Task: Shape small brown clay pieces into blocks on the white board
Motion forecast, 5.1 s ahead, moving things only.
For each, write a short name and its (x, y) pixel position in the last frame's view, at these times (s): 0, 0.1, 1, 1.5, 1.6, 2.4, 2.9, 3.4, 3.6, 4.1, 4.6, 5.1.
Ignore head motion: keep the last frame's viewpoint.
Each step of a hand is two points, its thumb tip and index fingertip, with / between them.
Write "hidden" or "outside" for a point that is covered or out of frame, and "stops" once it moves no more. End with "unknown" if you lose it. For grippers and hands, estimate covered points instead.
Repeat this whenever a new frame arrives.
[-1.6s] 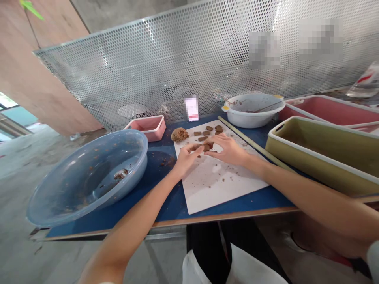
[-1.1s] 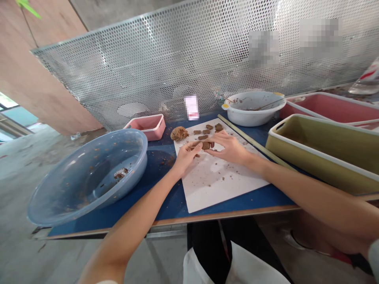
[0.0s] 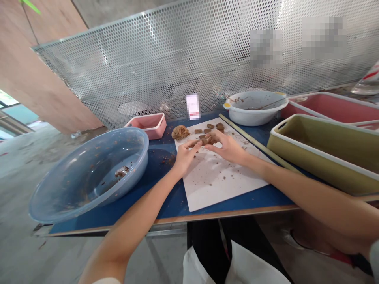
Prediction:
brown clay piece: (206, 140) (206, 141) (205, 143) (206, 144) (206, 145) (206, 147) (207, 152) stops
left hand: (204, 141)/(204, 143) (204, 142)/(204, 143) (205, 143)/(204, 145) (207, 144)/(206, 145) (207, 144)/(207, 145) (208, 146)/(206, 149) (210, 151)/(208, 154) (210, 150)/(207, 154) (210, 151)/(206, 155) stops
right hand: (204, 146)/(206, 140) (203, 145)/(207, 138) (203, 150)/(202, 138) (204, 148)/(202, 143) (205, 147)/(203, 144) (205, 142)/(207, 148) (207, 159)/(202, 153) (206, 155)/(205, 152) (206, 152)/(205, 150) (207, 155)/(205, 151) (209, 149)/(212, 154) (209, 149)/(215, 155)

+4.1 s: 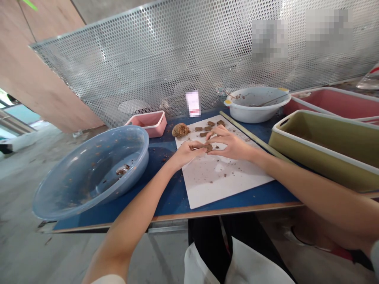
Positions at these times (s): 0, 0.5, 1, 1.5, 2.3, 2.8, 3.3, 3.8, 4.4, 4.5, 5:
right hand: (207, 152)/(206, 149) (210, 147)/(213, 151) (210, 146)/(216, 153) (208, 151)/(213, 154) (206, 153)/(210, 155) stops

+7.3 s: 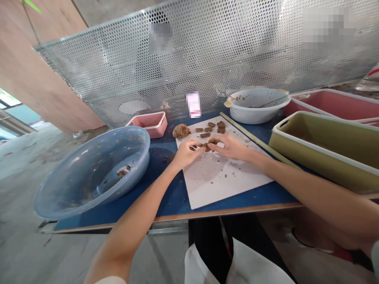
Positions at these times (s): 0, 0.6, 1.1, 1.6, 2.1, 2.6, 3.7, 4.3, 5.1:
left hand: (207, 148)/(204, 149) (207, 150)/(204, 151) (211, 150)/(207, 151) (209, 150)/(206, 152) (209, 150)/(205, 152) (209, 150)/(205, 153) (206, 144)/(204, 142) (209, 145)/(205, 141) (208, 145)/(199, 140)
right hand: (207, 146)/(209, 148) (207, 146)/(210, 150) (206, 143)/(210, 146) (206, 146)/(209, 149) (207, 147)/(208, 149) (207, 148)/(208, 152) (207, 144)/(207, 146) (206, 145)/(205, 142) (206, 144)/(202, 141)

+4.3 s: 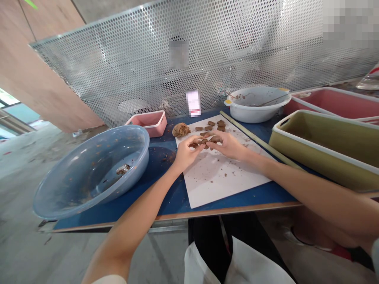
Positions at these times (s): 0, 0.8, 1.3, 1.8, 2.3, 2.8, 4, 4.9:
right hand: (205, 144)/(204, 141) (205, 143)/(202, 140) (205, 144)/(201, 140) (203, 147)/(207, 143) (208, 141)/(205, 139) (206, 143)/(208, 136) (205, 143)/(211, 146) (205, 144)/(211, 147)

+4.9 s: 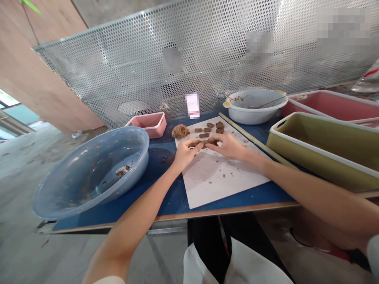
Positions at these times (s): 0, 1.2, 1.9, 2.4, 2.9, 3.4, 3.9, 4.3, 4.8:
right hand: (204, 145)/(210, 148) (206, 142)/(205, 140) (206, 150)/(206, 144) (205, 150)/(207, 144) (207, 145)/(208, 137) (206, 145)/(209, 139) (206, 142)/(208, 139) stops

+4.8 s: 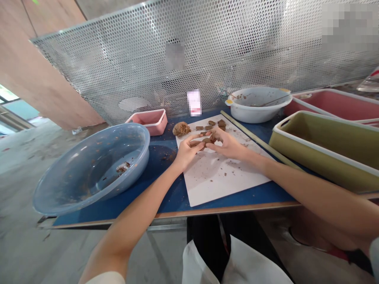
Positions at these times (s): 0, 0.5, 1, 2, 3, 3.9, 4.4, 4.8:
left hand: (208, 143)/(204, 137) (208, 143)/(204, 137) (199, 137)/(201, 138) (208, 143)/(204, 141) stops
right hand: (206, 146)/(207, 136) (206, 148)/(204, 139) (204, 147)/(206, 144) (206, 143)/(205, 138) (206, 142)/(205, 141) (207, 138)/(206, 135) (208, 137)/(212, 145) (206, 142)/(211, 144)

